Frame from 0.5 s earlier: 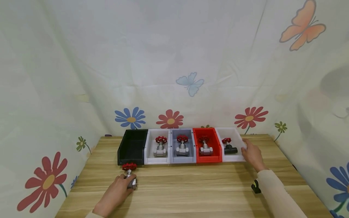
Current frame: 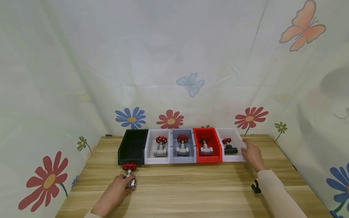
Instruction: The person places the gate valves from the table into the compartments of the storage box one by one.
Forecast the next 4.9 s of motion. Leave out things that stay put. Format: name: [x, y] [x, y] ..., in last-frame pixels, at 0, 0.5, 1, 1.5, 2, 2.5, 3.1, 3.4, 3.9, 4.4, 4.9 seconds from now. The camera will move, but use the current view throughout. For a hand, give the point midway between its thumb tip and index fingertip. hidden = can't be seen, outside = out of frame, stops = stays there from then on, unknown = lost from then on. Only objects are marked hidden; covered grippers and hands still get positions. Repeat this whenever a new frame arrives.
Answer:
silver gate valve with red handwheel: [129, 175] [128, 176] [128, 174] [125, 166] [125, 158] [126, 151] [128, 144] [129, 142] [132, 140] [134, 139] [135, 141]
left hand: [131, 183] [130, 184] [130, 182] [127, 174] [127, 166] [128, 158] [130, 151] [131, 149] [134, 147] stops

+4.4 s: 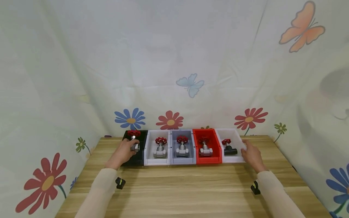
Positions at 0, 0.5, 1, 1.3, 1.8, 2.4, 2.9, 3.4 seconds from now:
silver gate valve with red handwheel: [134, 140] [134, 142] [136, 144] stops

